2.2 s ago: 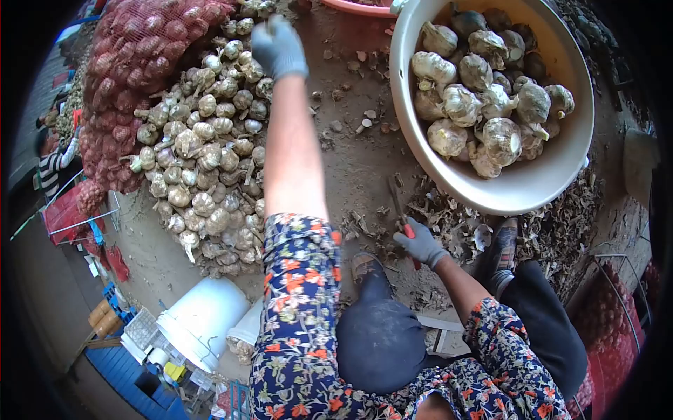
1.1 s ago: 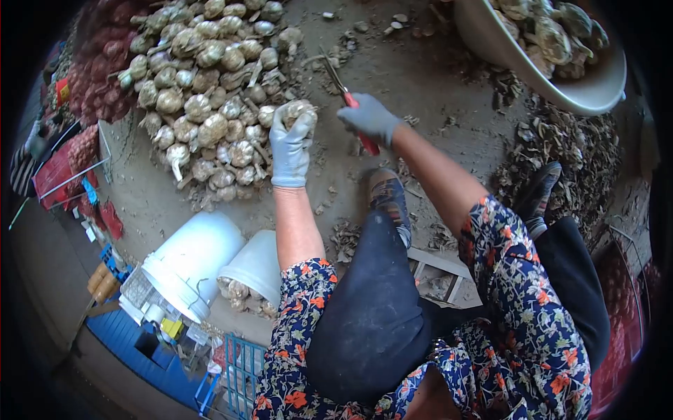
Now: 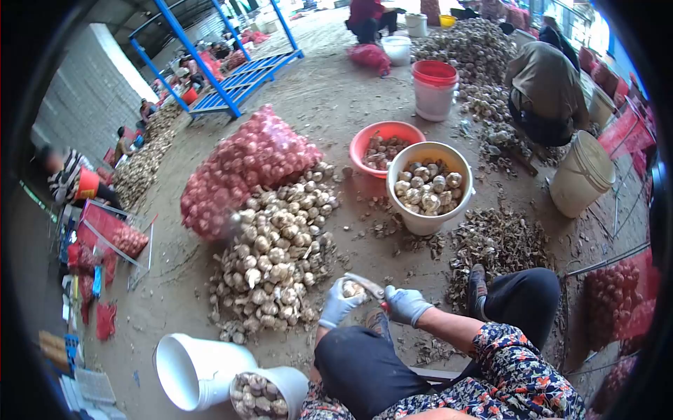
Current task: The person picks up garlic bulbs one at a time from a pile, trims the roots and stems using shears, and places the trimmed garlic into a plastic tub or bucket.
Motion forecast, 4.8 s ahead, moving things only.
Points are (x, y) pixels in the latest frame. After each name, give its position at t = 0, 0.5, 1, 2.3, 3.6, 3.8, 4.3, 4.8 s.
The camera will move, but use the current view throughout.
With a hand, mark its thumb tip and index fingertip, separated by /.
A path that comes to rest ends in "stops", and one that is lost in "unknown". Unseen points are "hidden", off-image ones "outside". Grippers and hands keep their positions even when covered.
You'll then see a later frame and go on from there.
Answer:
red-handled shears: (379, 295) (395, 314) (410, 314) (377, 301) (388, 302) (387, 313) (406, 319) (375, 310)
garlic bulb: (353, 290) (292, 308) (289, 349) (331, 282) (343, 292) (351, 297) (324, 295) (335, 291)
left hand: (364, 297)/(353, 282) (303, 310)/(286, 299) (275, 339)/(281, 341) (359, 287)/(318, 271) (361, 301)/(334, 282) (365, 311)/(343, 283) (322, 296)/(318, 282) (344, 301)/(331, 280)
right hand: (383, 304)/(393, 297) (396, 327)/(401, 323) (404, 329)/(411, 321) (390, 320)/(398, 301) (393, 322)/(401, 311) (392, 326)/(399, 311) (398, 329)/(396, 302) (372, 332)/(379, 308)

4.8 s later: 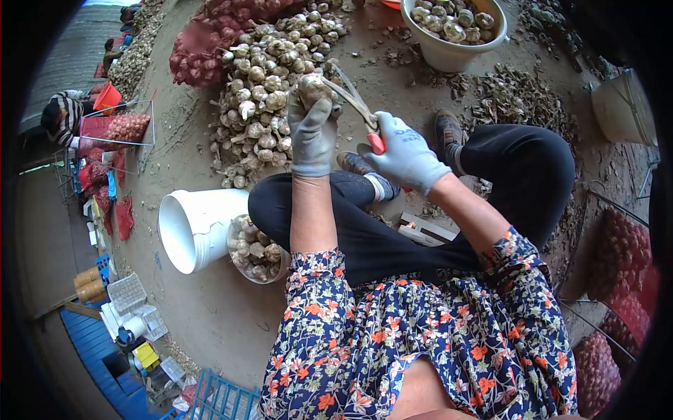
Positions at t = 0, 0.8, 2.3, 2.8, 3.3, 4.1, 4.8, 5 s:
red-handled shears: (369, 124) (455, 148) outside (387, 50) (357, 54) (359, 37) (358, 64) (360, 68)
garlic bulb: (314, 91) outside hidden hidden hidden hidden hidden hidden
garlic bulb: hidden hidden hidden (285, 56) (313, 52) (334, 45) (313, 55) (320, 57)
left hand: (325, 102)/(311, 80) (383, 25)/(368, 23) (312, 93)/(315, 93) (299, 55)/(287, 63) (331, 56)/(309, 46) (345, 56)/(330, 36) (334, 63)/(312, 47) (338, 67)/(319, 50)
right hand: (364, 152)/(376, 123) (434, 151)/(438, 153) (371, 4)/(380, 11) (381, 61)/(387, 63) (368, 62)/(373, 52) (339, 47)/(347, 45) (366, 74)/(370, 59) (369, 79)/(373, 64)

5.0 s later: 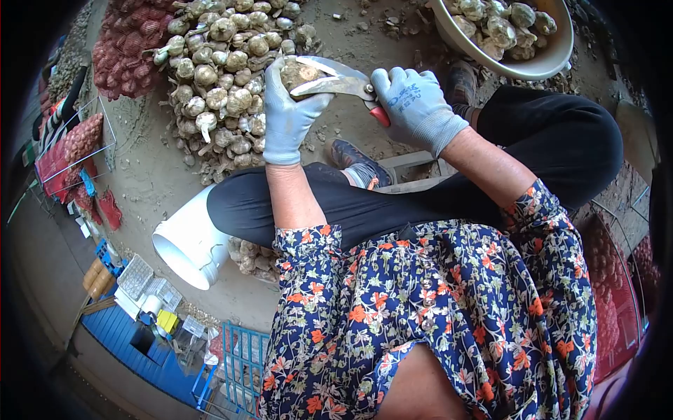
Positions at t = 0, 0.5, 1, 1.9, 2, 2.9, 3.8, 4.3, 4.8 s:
red-handled shears: (363, 88) (369, 92) (373, 105) (405, 97) (400, 92) (340, 81) (355, 92) (372, 120) (370, 103)
garlic bulb: (299, 76) (316, 85) (320, 94) hidden hidden hidden hidden hidden hidden
garlic bulb: hidden hidden hidden hidden hidden (271, 81) (289, 79) (279, 72) (310, 63)
left hand: (330, 94)/(295, 61) (337, 98)/(317, 68) (337, 112)/(322, 75) (366, 7)/outside (255, 54)/(236, 60) (293, 90)/(261, 64) (316, 82)/(277, 62) (262, 78)/(282, 60) (326, 69)/(309, 56)
right hand: (377, 109)/(383, 82) (379, 114)/(392, 99) (387, 124)/(395, 103) (392, 110)/(402, 110) (389, 108)/(399, 108) (352, 104)/(362, 78) (368, 110)/(383, 91) (359, 144)/(369, 136) (353, 121)/(357, 132)

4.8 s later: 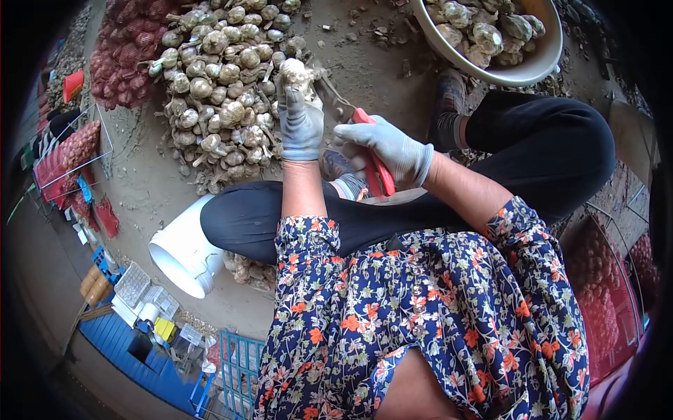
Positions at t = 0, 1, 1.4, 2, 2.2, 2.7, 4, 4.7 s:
red-handled shears: (353, 117) (354, 126) (337, 117) (352, 86) (356, 86) (368, 94) (353, 116) (344, 120)
large garlic bulb: (232, 113) (231, 125) (275, 112) (313, 104) (322, 92) (282, 104) (279, 108) (292, 113)
left hand: (313, 82)/(296, 69) (239, 110)/(212, 121) (295, 123)/(260, 94) (337, 130)/(302, 82) (334, 134)/(310, 81) (309, 123)/(265, 77) (288, 123)/(282, 89) (296, 128)/(294, 89)
right hand: (337, 135)/(342, 145) (361, 144)/(368, 137) (327, 140)/(337, 118) (329, 89)/(324, 91) (340, 84)/(330, 84) (360, 112)/(370, 104) (369, 139)/(373, 120) (359, 142)/(360, 119)

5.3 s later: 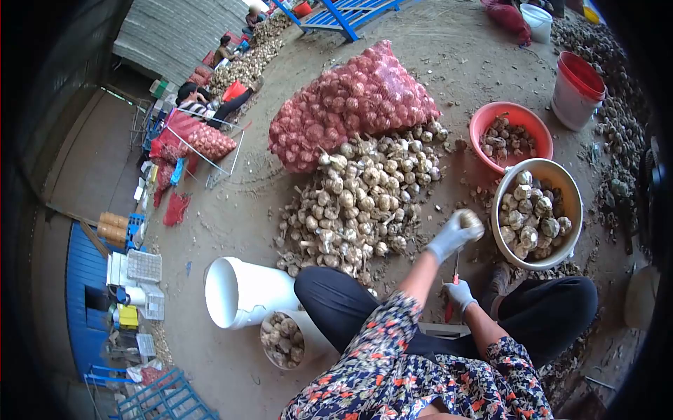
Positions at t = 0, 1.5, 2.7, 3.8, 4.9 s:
red-handled shears: (454, 281) (427, 246) (453, 264) (457, 293) (434, 250)
garlic bulb: hidden (394, 229) (403, 233) (513, 225) (514, 242)
left hand: (480, 229)/(471, 213) (400, 242)/(393, 219) (413, 237)/(407, 223) (506, 234)/(503, 205) (419, 239)/(408, 210)
right hand: (442, 284)/(442, 287) (430, 261)/(440, 247) (443, 276)/(447, 272) (453, 264)/(450, 269) (438, 268)/(448, 253)

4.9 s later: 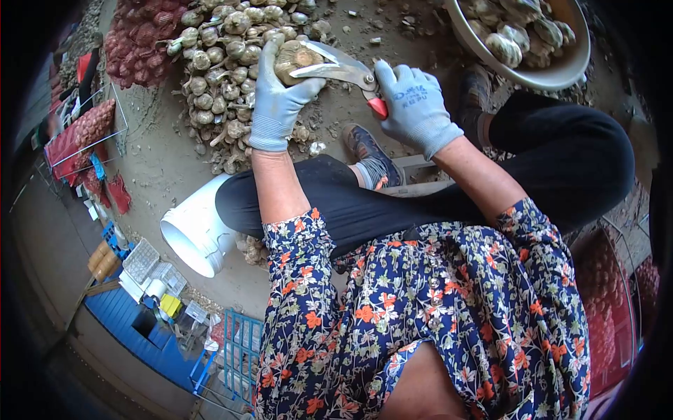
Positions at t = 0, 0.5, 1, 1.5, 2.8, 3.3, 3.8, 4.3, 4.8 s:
red-handled shears: (361, 78) (379, 95) (378, 91) (379, 107) (365, 78) (374, 93) (377, 96) (391, 88) (393, 108)
garlic bulb: (296, 62) (329, 68) (328, 75) (311, 62) hidden hidden hidden hidden hidden
garlic bulb: hidden hidden hidden hidden (271, 38) (312, 69) (320, 64) (324, 68) (301, 61)
left hand: (322, 77)/(287, 41) (355, 85)/(327, 51) (347, 87)/(323, 57) (330, 69)/(305, 48) (270, 50)/(259, 23) (337, 91)/(302, 43) (351, 78)/(304, 44) (352, 79)/(307, 51) (326, 75)/(294, 46)
right hand: (378, 104)/(385, 75) (389, 123)/(401, 98) (390, 114)/(402, 98) (371, 127)/(388, 112) (371, 104)/(382, 83) (383, 125)/(393, 98) (385, 129)/(399, 103) (394, 116)/(404, 104) (384, 134)/(396, 115)

